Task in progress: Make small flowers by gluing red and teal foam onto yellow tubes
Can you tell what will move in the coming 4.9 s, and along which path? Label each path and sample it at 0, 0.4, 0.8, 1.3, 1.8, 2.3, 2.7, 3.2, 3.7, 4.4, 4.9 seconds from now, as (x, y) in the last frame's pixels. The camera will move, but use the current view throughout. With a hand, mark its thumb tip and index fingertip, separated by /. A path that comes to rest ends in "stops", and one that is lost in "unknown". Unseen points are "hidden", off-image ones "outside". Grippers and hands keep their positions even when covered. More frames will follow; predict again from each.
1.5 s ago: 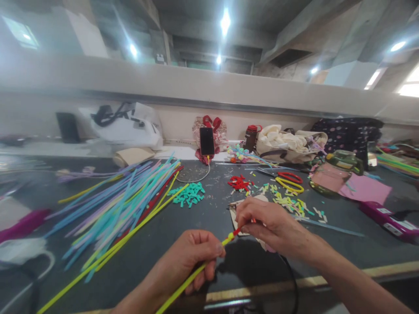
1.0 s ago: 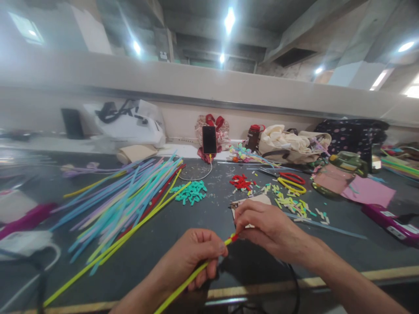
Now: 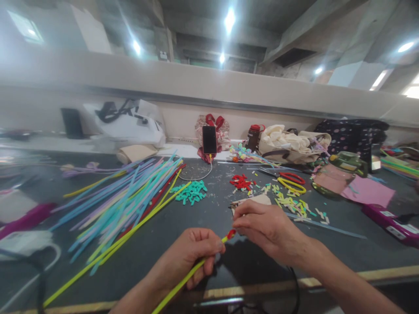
long yellow pipe cleaner stem: (190, 275) (185, 270) (184, 270) (184, 270) (184, 270) (208, 249) (222, 247) (220, 249) (218, 252) (219, 251) (216, 255)
short red fuzzy petal piece: (231, 234) (226, 228) (225, 230) (226, 230) (225, 228) (210, 201) (214, 200) (212, 204) (210, 207) (212, 207) (210, 211)
left hand: (222, 243)/(222, 254) (216, 238)/(218, 248) (216, 240)/(218, 250) (215, 239)/(218, 249) (217, 239)/(218, 249) (214, 216)/(220, 220) (211, 215)/(220, 210) (211, 209)/(217, 214) (212, 212)/(215, 215) (216, 216)/(220, 211) (209, 219)/(219, 221)
right hand: (243, 231)/(231, 233) (241, 233)/(228, 214) (227, 244)/(218, 229) (225, 241)/(218, 235) (225, 243)/(212, 225) (219, 226)/(220, 230) (216, 224)/(219, 234) (214, 227)/(217, 236) (212, 230)/(217, 240) (213, 227)/(216, 239) (210, 235)/(212, 246)

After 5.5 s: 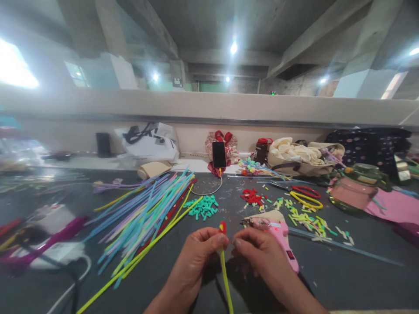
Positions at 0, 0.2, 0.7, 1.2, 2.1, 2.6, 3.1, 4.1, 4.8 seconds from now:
long yellow pipe cleaner stem: (224, 270) (229, 274) (230, 278) (229, 280) (230, 282) (229, 285) (227, 288) (228, 290) (227, 286)
short red fuzzy petal piece: (223, 227) (227, 230) (234, 236) (234, 239) (235, 241) (234, 242) (233, 244) (240, 252) (239, 247)
left hand: (226, 235)/(224, 241) (233, 240)/(226, 248) (238, 247)/(231, 255) (237, 250)/(233, 260) (240, 250)/(234, 258) (238, 251)/(235, 260) (238, 252)/(235, 263) (242, 263)/(235, 273) (241, 257)/(233, 265)
right hand: (233, 241)/(232, 250) (237, 237)/(237, 241) (237, 240)/(237, 249) (237, 243)/(235, 252) (237, 243)/(240, 249) (236, 244)/(237, 253) (235, 246)/(234, 254) (239, 263)/(232, 248) (240, 260)/(232, 235)

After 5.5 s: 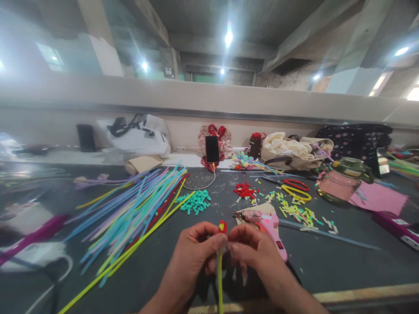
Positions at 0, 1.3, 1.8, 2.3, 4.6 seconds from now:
long yellow pipe cleaner stem: (219, 270) (228, 274) (227, 274) (218, 265) hidden
short red fuzzy petal piece: (223, 226) (218, 231) (220, 230) (209, 221) hidden
left hand: (226, 235)/(222, 241) (225, 242)/(226, 247) (226, 243)/(227, 245) (215, 234)/(216, 241) unknown
right hand: (229, 247)/(228, 241) (224, 263)/(226, 265) (221, 257)/(223, 265) (228, 250)/(221, 254) (242, 185)/(238, 185)

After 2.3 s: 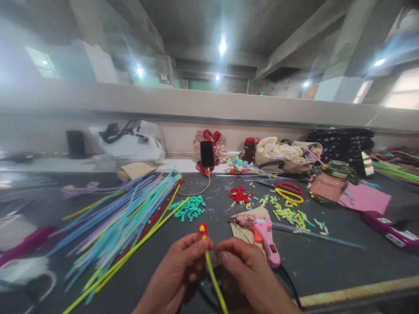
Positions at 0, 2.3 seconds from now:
right hand: (221, 257)/(214, 261) (236, 190)/(232, 190)

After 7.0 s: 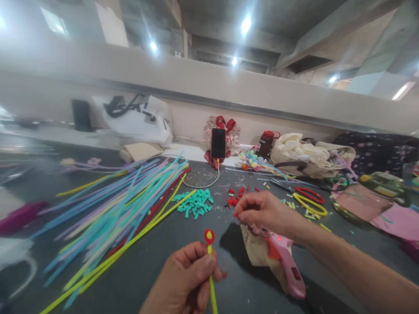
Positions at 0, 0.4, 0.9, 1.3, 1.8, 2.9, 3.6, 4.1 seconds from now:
long yellow pipe cleaner stem: (211, 277) outside outside outside outside outside outside outside
short red fuzzy petal piece: (209, 235) (219, 257) (221, 273) (228, 287) (224, 277) (246, 303) (221, 247) (220, 250)
short red fuzzy petal piece: (236, 216) (237, 310) outside hidden outside outside (240, 309) (230, 304)
left hand: (219, 251)/(215, 268) (231, 286)/(224, 294) (234, 309)/outside outside outside (240, 310)/outside (216, 256)/(213, 279) (216, 258)/(213, 280)
right hand: (242, 216)/(237, 219) (242, 291)/(235, 306) outside outside (240, 308)/outside (276, 295)/(273, 309) (247, 282)/(237, 290) (275, 258)/(266, 255)

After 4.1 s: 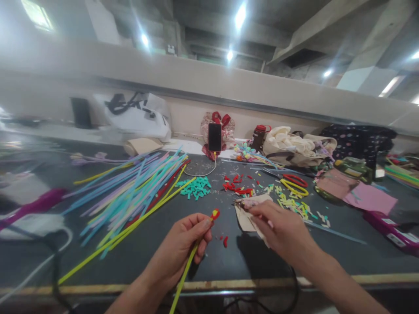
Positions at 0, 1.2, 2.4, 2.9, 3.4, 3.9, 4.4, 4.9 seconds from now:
long yellow pipe cleaner stem: (189, 263) (160, 267) (154, 276) (153, 278) (154, 277) (156, 271) (156, 268) (149, 274)
short red fuzzy petal piece: (215, 214) (177, 200) (178, 208) (179, 207) (179, 207) (179, 208) (178, 207) (157, 202)
left hand: (213, 219)/(210, 233) (177, 213)/(179, 214) (175, 219)/(174, 225) (176, 218)/(175, 224) (176, 218)/(175, 223) (175, 218)/(174, 224) (175, 218)/(174, 224) (158, 215)/(160, 216)
right hand: (256, 218)/(250, 217) outside/(187, 254) (211, 262)/(202, 257) (212, 254)/(208, 257) (198, 251)/(200, 258) (213, 218)/(212, 223) (216, 226)/(214, 231) (191, 232)/(186, 235)

